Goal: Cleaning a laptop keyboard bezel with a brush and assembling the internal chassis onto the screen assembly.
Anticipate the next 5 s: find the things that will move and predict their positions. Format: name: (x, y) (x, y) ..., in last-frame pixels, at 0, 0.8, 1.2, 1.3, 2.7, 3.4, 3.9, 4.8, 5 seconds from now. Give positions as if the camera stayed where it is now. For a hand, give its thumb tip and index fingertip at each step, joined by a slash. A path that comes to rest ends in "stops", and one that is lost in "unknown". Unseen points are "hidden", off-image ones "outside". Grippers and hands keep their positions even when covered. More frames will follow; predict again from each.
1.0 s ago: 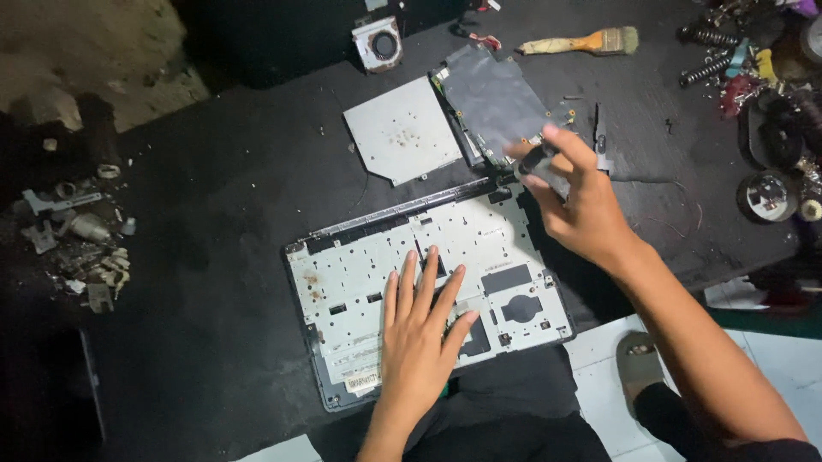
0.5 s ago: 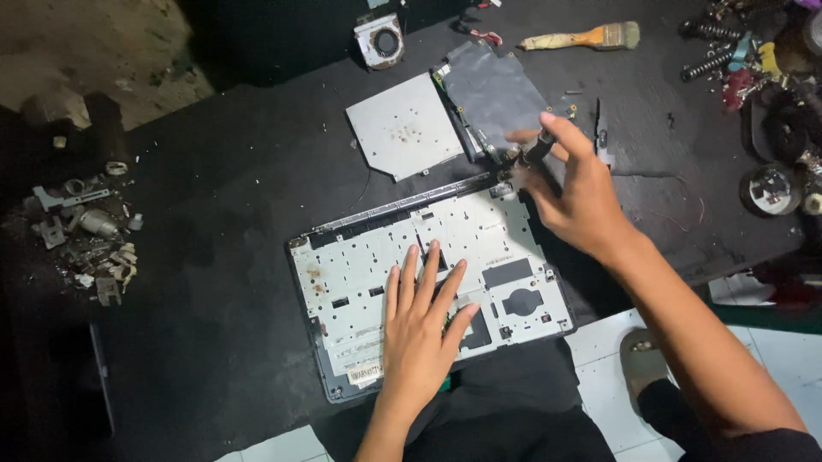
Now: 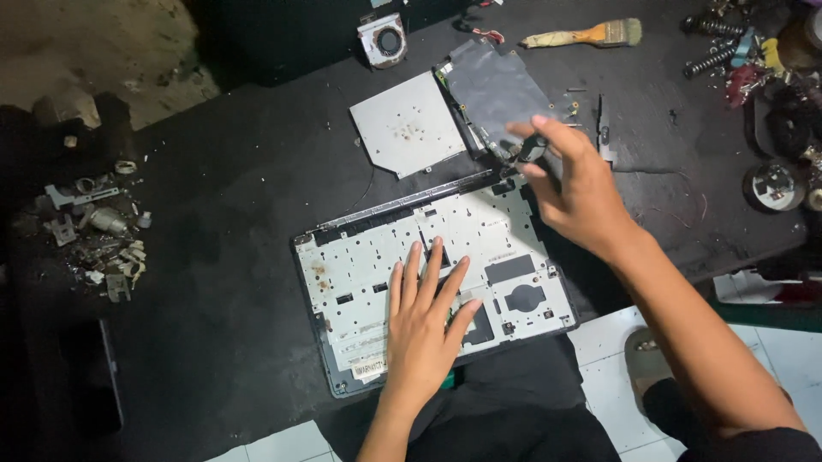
left hand: (479, 303)/(470, 257) (479, 305)/(470, 258) (479, 304)/(469, 257) (479, 304)/(470, 257) (479, 306)/(470, 259) (479, 306)/(470, 259) (479, 307)/(470, 260) (380, 161)/(376, 143) (379, 151)/(375, 149)

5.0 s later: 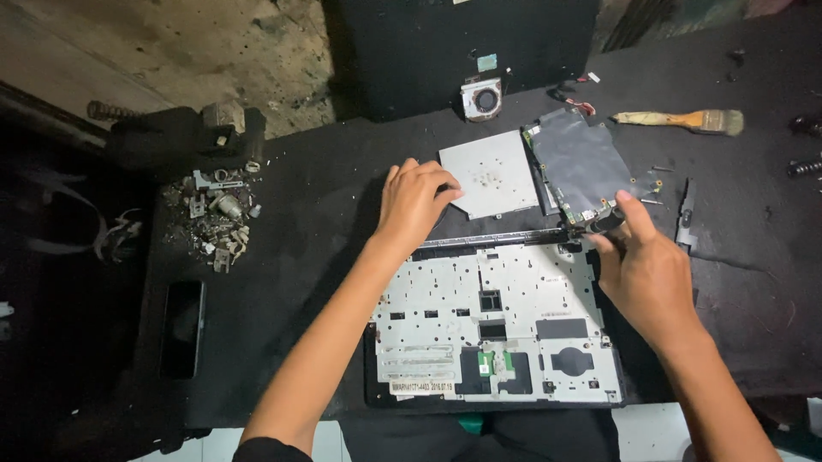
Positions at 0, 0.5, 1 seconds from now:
black-handled screwdriver: (604, 222) (605, 223) (622, 232)
left hand: (459, 193)/(456, 190) (448, 186)/(444, 189) (426, 316)/(414, 285)
right hand: (599, 240)/(625, 200) (599, 241)/(627, 202) (604, 249)/(623, 221)

